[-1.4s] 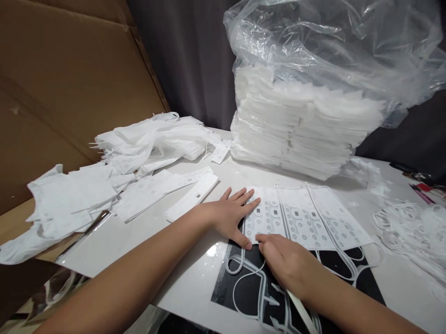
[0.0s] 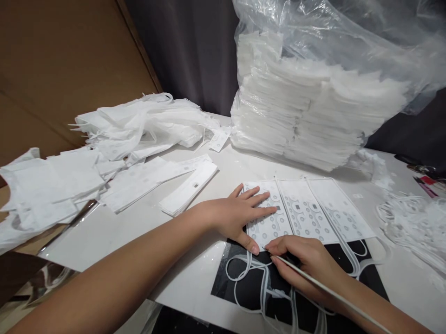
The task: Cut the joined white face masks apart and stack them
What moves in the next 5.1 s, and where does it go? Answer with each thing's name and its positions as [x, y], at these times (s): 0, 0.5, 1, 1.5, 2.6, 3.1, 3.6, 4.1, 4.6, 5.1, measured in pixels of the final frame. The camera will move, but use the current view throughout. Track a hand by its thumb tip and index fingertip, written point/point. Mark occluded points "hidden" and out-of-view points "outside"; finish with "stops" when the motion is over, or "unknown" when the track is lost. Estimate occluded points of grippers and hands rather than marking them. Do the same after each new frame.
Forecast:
strip of joined white patterned face masks: [303, 212] [304, 213] [304, 212] [305, 205] [304, 203] [305, 205] [311, 208] [312, 207] [305, 208] [304, 207]
long white craft knife: [326, 289] [301, 299] [332, 285] [348, 236] [345, 224] [344, 225] [345, 234] [339, 242] [341, 257] [347, 303]
left hand: [260, 260]/[278, 209] [264, 261]/[280, 208] [262, 262]/[280, 211] [268, 255]/[263, 253] [254, 236]/[263, 246] [251, 240]/[253, 249] [274, 205]/[283, 203] [273, 200]/[285, 193] [270, 251]/[281, 209] [261, 249]/[272, 201]
right hand: [277, 258]/[272, 263] [277, 257]/[273, 269] [290, 241]/[287, 247] [293, 226]/[302, 234] [300, 228]/[307, 230] [300, 230]/[305, 232] [298, 242]/[305, 244] [294, 243]/[299, 247] [295, 247]/[296, 258] [317, 235]/[306, 242]

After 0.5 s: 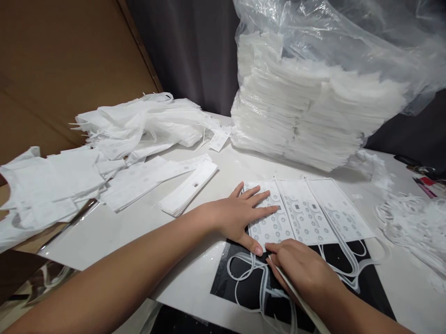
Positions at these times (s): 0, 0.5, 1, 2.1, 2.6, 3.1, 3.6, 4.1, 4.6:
strip of joined white patterned face masks: [303, 212] [304, 211] [304, 205] [303, 203] [304, 205] [310, 208] [312, 207] [305, 208] [304, 207]
long white craft knife: [300, 299] [331, 284] [347, 236] [344, 224] [343, 225] [344, 234] [339, 241] [340, 256] [346, 303]
left hand: [263, 260]/[280, 208] [261, 262]/[280, 210] [268, 254]/[263, 252] [254, 236]/[262, 245] [251, 239]/[252, 248] [273, 205]/[283, 202] [273, 200]/[285, 193] [269, 250]/[281, 209] [260, 248]/[271, 201]
right hand: [277, 256]/[272, 269] [289, 241]/[287, 246] [293, 226]/[302, 234] [299, 228]/[307, 230] [299, 230]/[305, 232] [297, 241]/[305, 244] [293, 242]/[298, 247] [294, 247]/[296, 258] [316, 234]/[305, 242]

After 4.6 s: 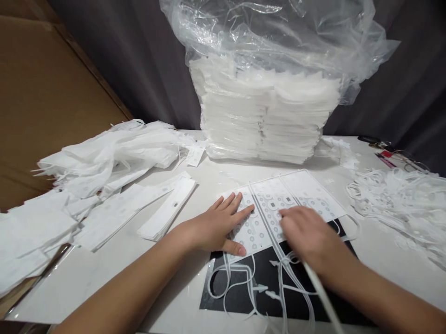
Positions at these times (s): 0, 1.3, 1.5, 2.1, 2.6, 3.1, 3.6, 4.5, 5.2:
strip of joined white patterned face masks: [279, 206] [269, 211] [270, 209] [263, 208] [264, 208] [265, 208] [263, 208] [261, 209] [259, 211]
long white craft knife: [319, 288] [324, 255] [320, 286] [340, 242] [315, 254] [311, 284] [325, 256] [310, 273] [312, 269]
left hand: [246, 256]/[253, 206] [254, 260]/[268, 222] [253, 258]/[269, 229] [241, 242]/[255, 225] [255, 240]/[264, 217] [257, 240]/[264, 217] [254, 242]/[263, 216] [250, 249]/[262, 222] [249, 250]/[260, 222]
right hand: [289, 230]/[282, 239] [281, 236]/[284, 246] [282, 240]/[278, 250] [283, 231]/[288, 237] [270, 241]/[273, 247] [268, 241]/[270, 252] [286, 218]/[282, 220] [263, 248]/[265, 254] [271, 230]/[266, 232]

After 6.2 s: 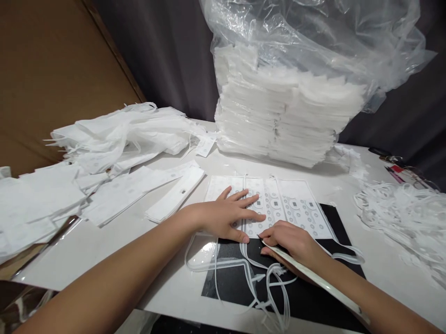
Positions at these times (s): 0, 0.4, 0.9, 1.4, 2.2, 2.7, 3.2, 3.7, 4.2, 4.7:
long white craft knife: [312, 276] [306, 285] [301, 296] [314, 264] [315, 277] [303, 299] [329, 250] [317, 277] [317, 276] [306, 299]
left hand: [252, 244]/[264, 219] [251, 245]/[265, 219] [251, 245]/[265, 218] [251, 246]/[265, 218] [258, 230]/[267, 218] [257, 229]/[270, 217] [256, 230]/[267, 217] [256, 228]/[268, 216] [256, 229]/[268, 216] [251, 237]/[272, 214]
right hand: [264, 247]/[268, 251] [264, 247]/[265, 252] [269, 240]/[266, 250] [275, 225]/[270, 230] [266, 245]/[269, 248] [269, 240]/[266, 250] [276, 228]/[280, 234] [268, 241]/[271, 248] [267, 244]/[270, 249] [269, 241]/[269, 254]

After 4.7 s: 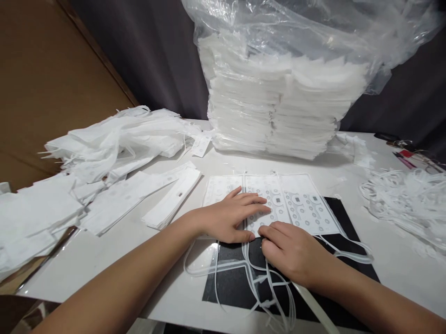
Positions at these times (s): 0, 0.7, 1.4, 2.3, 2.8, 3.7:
long white craft knife: [311, 302] [323, 266] [324, 272] [313, 297] [318, 292] [343, 216]
left hand: [252, 238]/[273, 212] [252, 238]/[271, 214] [259, 229]/[260, 229] [255, 231]/[264, 226] [255, 232]/[262, 228] [259, 229]/[256, 235]
right hand: [270, 242]/[271, 254] [275, 230]/[273, 237] [268, 245]/[271, 248] [272, 239]/[268, 249] [274, 236]/[268, 244] [290, 198]/[296, 206]

